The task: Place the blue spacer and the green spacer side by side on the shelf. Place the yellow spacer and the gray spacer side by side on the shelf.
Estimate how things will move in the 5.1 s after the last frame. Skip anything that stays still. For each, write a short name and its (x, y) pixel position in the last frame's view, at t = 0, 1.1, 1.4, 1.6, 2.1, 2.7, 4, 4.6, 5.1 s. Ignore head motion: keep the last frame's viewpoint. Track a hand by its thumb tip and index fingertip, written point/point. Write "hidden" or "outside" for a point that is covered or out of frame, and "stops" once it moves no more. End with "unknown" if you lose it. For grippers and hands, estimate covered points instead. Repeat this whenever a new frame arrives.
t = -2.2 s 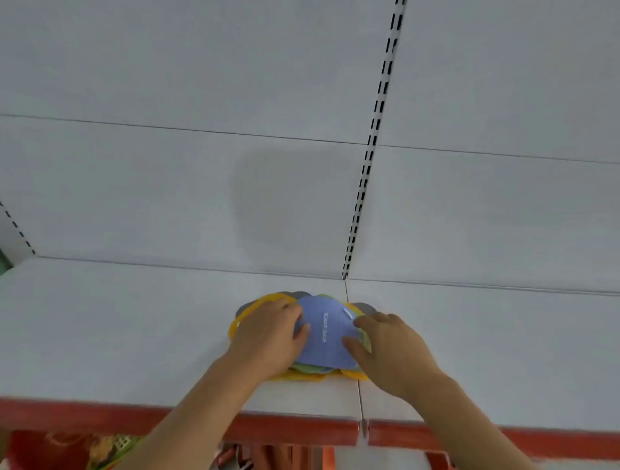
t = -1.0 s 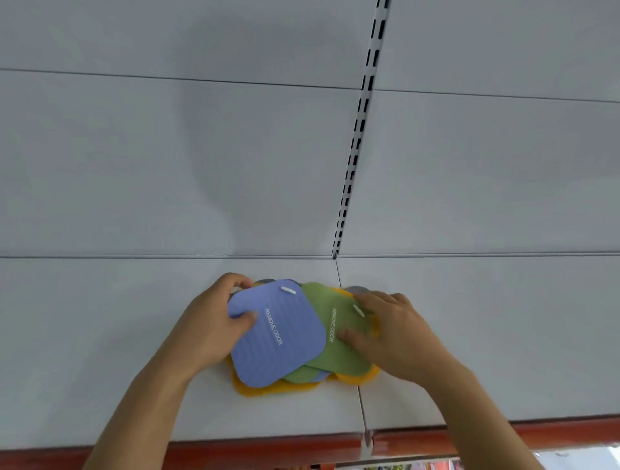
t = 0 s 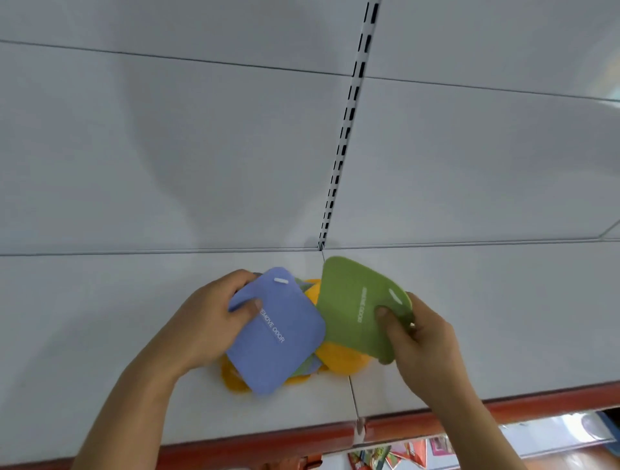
blue square spacer: (274, 329) outside outside outside outside outside stops
green square spacer: (363, 308) outside outside outside outside outside stops
left hand: (255, 302)/(268, 296) outside outside outside outside outside/(617, 248) outside outside (483, 453)/(420, 437)
right hand: (385, 313)/(380, 318) outside outside outside outside outside outside outside (513, 419)/(475, 371)

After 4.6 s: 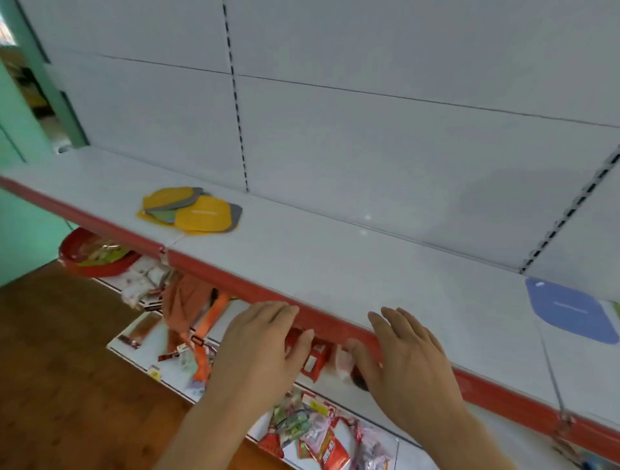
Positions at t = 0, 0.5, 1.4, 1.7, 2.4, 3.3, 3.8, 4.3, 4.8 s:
yellow square spacer: (168, 198) (168, 198) (169, 199) (172, 200) (160, 186) (162, 174) (227, 236) (412, 375) outside
gray square spacer: (182, 203) (182, 203) (182, 203) (182, 202) (186, 190) (173, 196) (218, 286) outside outside
left hand: (309, 331)/(295, 314) (176, 261)/(172, 257) (165, 202)/(163, 200) (168, 202)/(167, 191) (152, 184)/(161, 179) (154, 175)/(160, 162) (220, 230)/(229, 218) (396, 351)/(415, 344) outside
right hand: (354, 341)/(372, 322) (217, 271)/(245, 265) (176, 208)/(202, 217) (182, 207)/(197, 211) (210, 199)/(209, 194) (206, 210)/(196, 199) (267, 306)/(259, 294) outside outside

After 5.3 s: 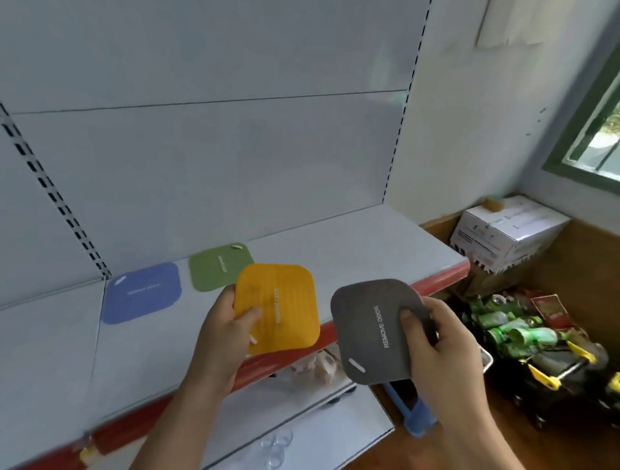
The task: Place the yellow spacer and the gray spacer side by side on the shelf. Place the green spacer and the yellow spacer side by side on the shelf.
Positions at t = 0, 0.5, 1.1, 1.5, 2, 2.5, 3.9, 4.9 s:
yellow square spacer: (277, 307) (289, 255) (295, 243) (295, 244) stops
gray square spacer: (382, 330) (361, 257) (347, 227) (338, 229) stops
left hand: (259, 306)/(262, 286) (274, 264)/(277, 253) (277, 245)/(259, 229) (273, 248)/(267, 239) (278, 253)/(270, 255) (293, 275)/(284, 283) unknown
right hand: (408, 315)/(401, 307) (379, 245)/(374, 244) (359, 218)/(356, 220) (352, 226)/(348, 220) (348, 237)/(356, 221) (332, 276)/(330, 267) unknown

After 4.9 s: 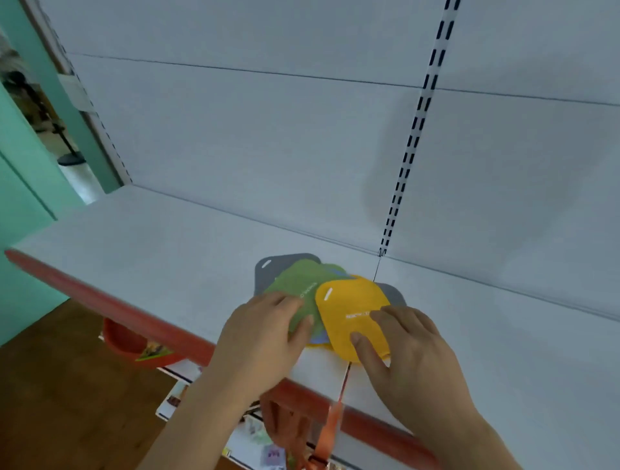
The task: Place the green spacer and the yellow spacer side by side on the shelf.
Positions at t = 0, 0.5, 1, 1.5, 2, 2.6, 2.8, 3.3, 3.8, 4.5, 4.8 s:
green square spacer: (299, 291) (307, 300) (304, 296) (296, 296) (286, 276) (421, 327) (596, 427) outside outside outside outside
yellow square spacer: (353, 316) (351, 315) (356, 317) (351, 316) (374, 329) (580, 447) outside hidden hidden hidden outside
left hand: (311, 318)/(300, 315) (314, 285)/(289, 274) (301, 278)/(300, 263) (291, 278)/(309, 258) (280, 253)/(295, 250) (402, 298)/(414, 286) (558, 377)/(583, 366) outside outside outside outside
right hand: (361, 338)/(376, 324) (343, 316)/(377, 307) (336, 315)/(387, 301) (376, 321)/(374, 302) (403, 334)/(391, 321) outside outside unknown

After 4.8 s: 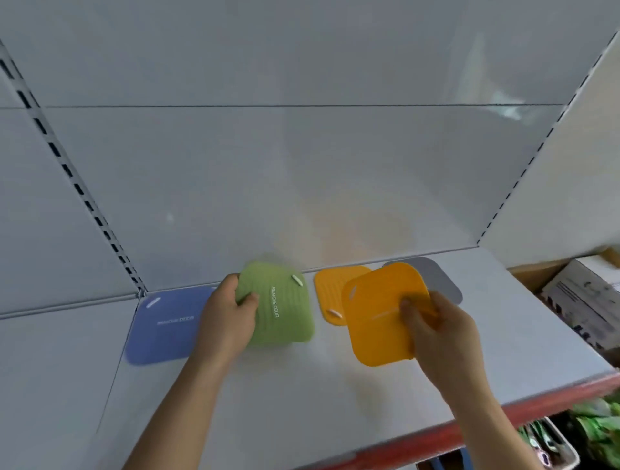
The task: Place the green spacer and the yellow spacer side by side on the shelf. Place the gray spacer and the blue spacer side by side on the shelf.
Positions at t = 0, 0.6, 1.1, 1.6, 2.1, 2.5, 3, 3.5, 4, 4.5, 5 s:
yellow square spacer: (387, 313) (350, 289) (353, 293) stops
left hand: (252, 296)/(255, 287) (259, 292)/(253, 275) (268, 309)/(253, 293) (233, 386)/(219, 380) outside unknown
right hand: (408, 305)/(405, 309) (365, 284)/(366, 274) (357, 304)/(368, 273) (289, 380)/(305, 365) outside outside outside outside outside outside outside

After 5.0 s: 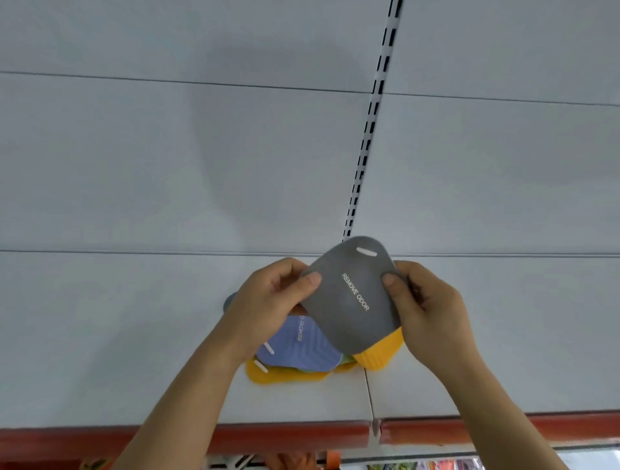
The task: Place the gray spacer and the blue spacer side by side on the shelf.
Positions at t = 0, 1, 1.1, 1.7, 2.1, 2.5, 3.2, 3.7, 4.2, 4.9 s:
gray square spacer: (353, 294) (249, 316) (249, 313) (335, 293) (510, 331) outside outside outside outside outside
blue square spacer: (298, 341) (307, 327) (304, 325) (444, 340) outside outside outside outside outside outside
left hand: (314, 278)/(313, 289) (230, 314)/(241, 294) (228, 308)/(240, 293) (316, 278)/(323, 258) (495, 315)/(515, 299) outside outside outside outside outside
right hand: (389, 281)/(379, 283) (320, 326)/(325, 296) (323, 325)/(315, 311) (467, 328)/(455, 323) outside outside outside outside outside outside

